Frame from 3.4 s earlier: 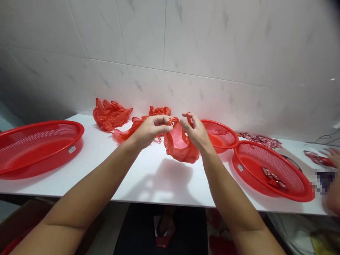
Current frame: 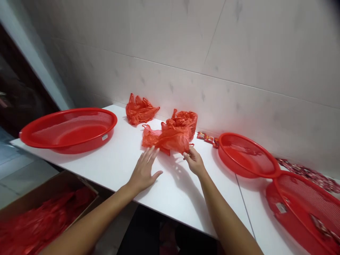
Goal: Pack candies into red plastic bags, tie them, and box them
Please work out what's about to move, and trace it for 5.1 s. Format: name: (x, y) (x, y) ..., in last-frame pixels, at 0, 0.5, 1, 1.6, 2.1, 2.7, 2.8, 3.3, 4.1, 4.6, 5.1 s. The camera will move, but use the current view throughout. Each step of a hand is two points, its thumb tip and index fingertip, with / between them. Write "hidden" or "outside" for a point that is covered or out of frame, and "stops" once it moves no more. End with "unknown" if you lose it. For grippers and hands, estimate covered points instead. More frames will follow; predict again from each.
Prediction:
red plastic bag: (174, 140) (208, 170) (220, 196) (251, 220) (233, 195) (229, 203) (229, 201) (223, 190) (219, 194) (221, 191) (219, 194)
red plastic bag: hidden hidden (223, 171) (195, 140) (195, 148) stops
left hand: (161, 170)/(158, 151) (175, 155)/(177, 155) (214, 168)/(219, 169) (191, 153)/(194, 148) (204, 180)/(215, 169) (226, 211)/(232, 215) (217, 201)/(221, 201) (207, 198)/(202, 178) (202, 200)/(195, 173) stops
right hand: (183, 154)/(181, 150) (233, 194)/(229, 192) (231, 209)/(222, 205) (287, 232)/(292, 227) (255, 202)/(258, 193) (248, 202)/(244, 192) (248, 203)/(245, 193) (218, 196)/(217, 192) unknown

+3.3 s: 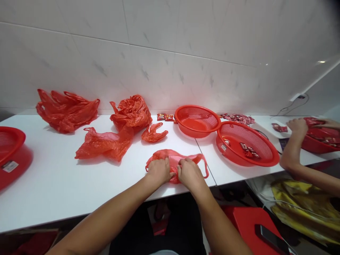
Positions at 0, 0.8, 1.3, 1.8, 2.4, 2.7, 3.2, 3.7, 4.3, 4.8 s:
red plastic bag: (174, 163) (175, 169) (175, 169) (174, 168) (179, 168) (173, 166) (174, 164) (171, 171) (166, 176) (155, 192)
bunch of wrapped candies: hidden hidden hidden (234, 128) (174, 167) (172, 161) (172, 159) hidden hidden hidden
left hand: (173, 174)/(166, 159) (169, 178)/(160, 158) (169, 177)/(160, 157) (168, 177)/(159, 158) (174, 177)/(165, 160) (160, 173)/(161, 168) (151, 148)/(150, 145) (174, 133)/(172, 133) (168, 173)/(162, 146) (159, 163)/(161, 166)

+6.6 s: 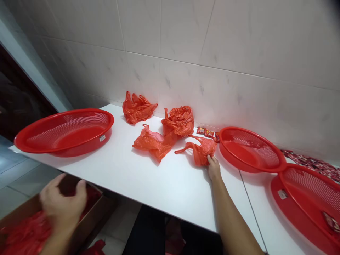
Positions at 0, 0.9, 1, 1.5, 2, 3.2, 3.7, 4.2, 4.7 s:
red plastic bag: (202, 151) (195, 156) (194, 156) (198, 155) (197, 154) (202, 166) (212, 168) (210, 169) (202, 175)
large red plastic basket: (309, 205) (309, 205) (309, 205) (309, 205) (309, 205) (309, 205) (309, 205) outside (225, 136)
bunch of wrapped candies: (331, 222) (331, 222) (331, 222) (331, 222) (331, 222) (331, 222) (331, 222) outside (227, 149)
right hand: (207, 154)/(203, 152) (207, 151)/(210, 151) (194, 155)/(200, 151) (211, 157)/(211, 152) (205, 159)/(206, 157) (206, 163)/(210, 156) unknown

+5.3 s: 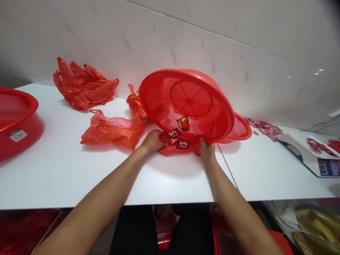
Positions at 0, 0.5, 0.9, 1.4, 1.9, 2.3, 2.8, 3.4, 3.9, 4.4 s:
red plastic bag: (178, 147) (182, 141) (182, 140) (182, 139) (182, 139) (180, 127) (191, 130) (183, 132) (182, 134) (175, 133)
large red plastic basket: (187, 106) (201, 101) (299, 150) (277, 148) stops
left hand: (167, 144)/(168, 135) (170, 144)/(169, 133) (169, 144)/(167, 130) (161, 136)/(164, 119) (157, 137)/(155, 126) (157, 110)/(158, 99) (173, 106)/(168, 100) (183, 113)/(182, 112) (186, 124)/(196, 111) (177, 112)/(185, 118)
right hand: (201, 139)/(200, 136) (216, 135)/(219, 131) (275, 161)/(272, 158) (264, 150)/(257, 153) (205, 141)/(209, 146) (226, 101)/(229, 110) (212, 95)/(215, 86) (184, 102)/(186, 122) (185, 120)/(180, 120) (185, 113)/(172, 112)

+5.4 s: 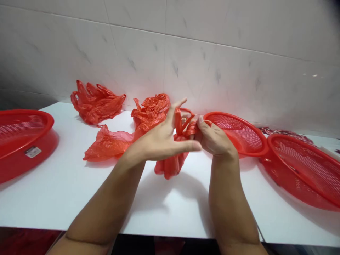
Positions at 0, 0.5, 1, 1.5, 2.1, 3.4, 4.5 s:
red plastic bag: (108, 145) (108, 145) (108, 145) (131, 181) (175, 169) (179, 164) (179, 166)
right hand: (196, 116)/(185, 134) (204, 159)/(194, 145) (190, 158)/(184, 150) (177, 158)/(177, 157) (196, 152)/(191, 145) (183, 158)/(187, 150) (209, 158)/(206, 156)

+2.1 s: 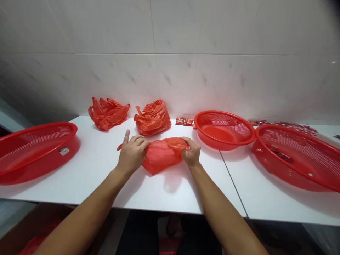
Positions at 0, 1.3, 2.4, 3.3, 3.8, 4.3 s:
red plastic bag: (161, 154) (167, 153) (170, 157) (164, 160) (157, 165) (161, 162)
large red plastic basket: (297, 157) (297, 157) (297, 157) (293, 137) (169, 120) (171, 118)
bunch of wrapped candies: (279, 152) (279, 152) (279, 152) (289, 144) (171, 135) (174, 134)
left hand: (146, 146)/(150, 143) (159, 176)/(162, 176) (166, 161)/(164, 151) (162, 160)/(161, 151) (157, 158)/(156, 155) (156, 156)/(157, 153)
right hand: (182, 143)/(179, 139) (176, 151)/(180, 145) (197, 149)/(196, 148) (281, 169)/(279, 164) (186, 142)/(186, 140) (184, 147)/(185, 146)

